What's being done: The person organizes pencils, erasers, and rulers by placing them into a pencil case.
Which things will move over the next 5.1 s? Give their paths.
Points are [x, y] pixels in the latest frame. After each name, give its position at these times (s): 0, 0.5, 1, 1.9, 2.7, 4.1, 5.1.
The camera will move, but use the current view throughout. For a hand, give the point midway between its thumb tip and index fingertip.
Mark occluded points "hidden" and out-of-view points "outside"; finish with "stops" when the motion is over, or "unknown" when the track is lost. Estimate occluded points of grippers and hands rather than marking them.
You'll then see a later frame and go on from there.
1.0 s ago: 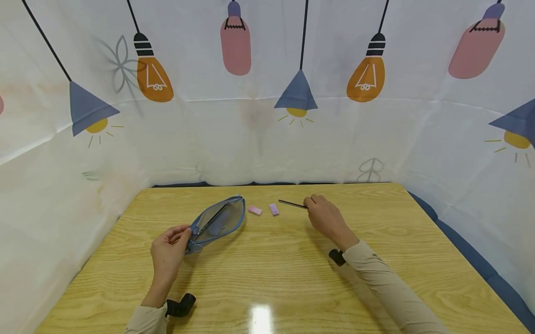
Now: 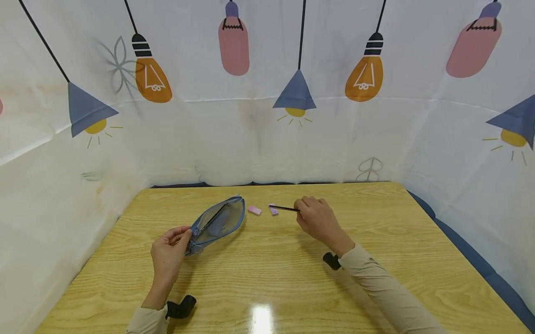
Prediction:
black pen: [293, 210] [288, 211] [281, 212] [263, 221] [248, 231] [240, 228] [232, 229]
right hand: [299, 212] [293, 213] [285, 214] [265, 223] [247, 231] [239, 226] [233, 226]

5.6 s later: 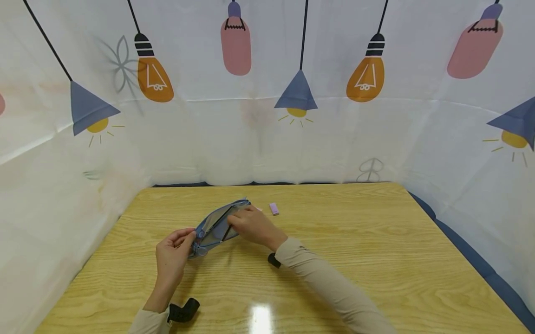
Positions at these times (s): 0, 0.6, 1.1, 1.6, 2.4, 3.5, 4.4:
black pen: [228, 229] [222, 229] [217, 228] [215, 229] [215, 226] [214, 219] [214, 218]
right hand: [229, 226] [223, 225] [220, 225] [219, 226] [225, 224] [235, 212] [258, 194]

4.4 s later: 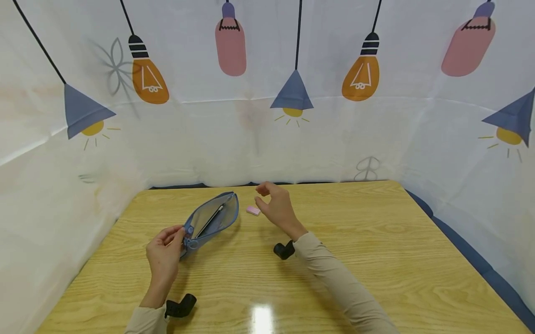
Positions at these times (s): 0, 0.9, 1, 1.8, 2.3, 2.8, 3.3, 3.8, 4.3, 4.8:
right hand: [255, 195] [271, 197] [271, 198] [274, 205] [275, 211] stops

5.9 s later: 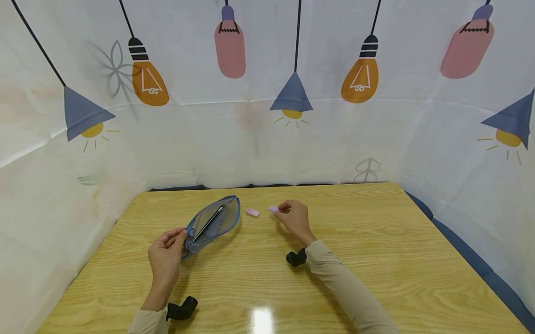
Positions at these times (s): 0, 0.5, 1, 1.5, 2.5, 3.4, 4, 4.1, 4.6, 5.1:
light purple eraser: [273, 209] [273, 210] [271, 211] [269, 211] [260, 214] [247, 218] [243, 217] [241, 217] [238, 218] [234, 219]
right hand: [278, 213] [277, 214] [275, 216] [274, 214] [265, 218] [253, 222] [248, 222] [247, 223] [244, 223] [239, 223]

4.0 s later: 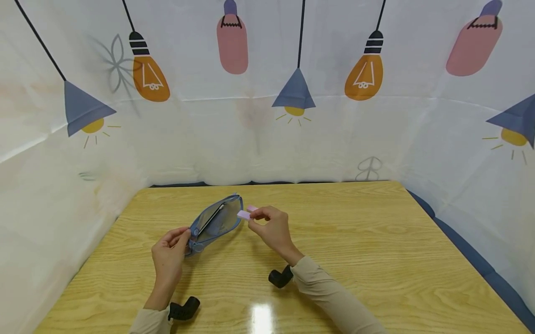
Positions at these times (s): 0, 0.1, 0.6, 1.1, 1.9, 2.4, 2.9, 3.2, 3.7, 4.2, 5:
light purple eraser: [244, 215] [243, 215] [240, 216] [235, 217] [226, 220] [223, 224] [221, 225] [221, 224] [221, 226] [223, 224] [217, 220]
right hand: [249, 220] [249, 221] [245, 221] [240, 221] [229, 224] [226, 226] [224, 226] [223, 226] [226, 224] [229, 218] [238, 209]

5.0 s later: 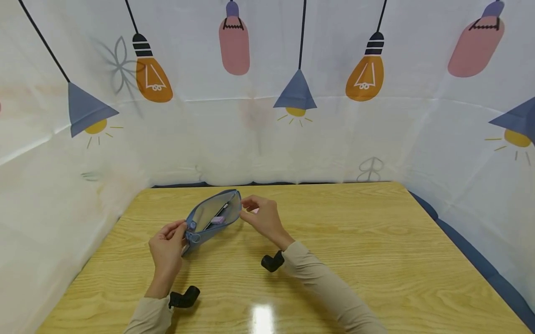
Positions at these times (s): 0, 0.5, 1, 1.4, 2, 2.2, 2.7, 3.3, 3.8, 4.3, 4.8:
right hand: [239, 209] [249, 202] [256, 203] [258, 205] [260, 210] [260, 211] stops

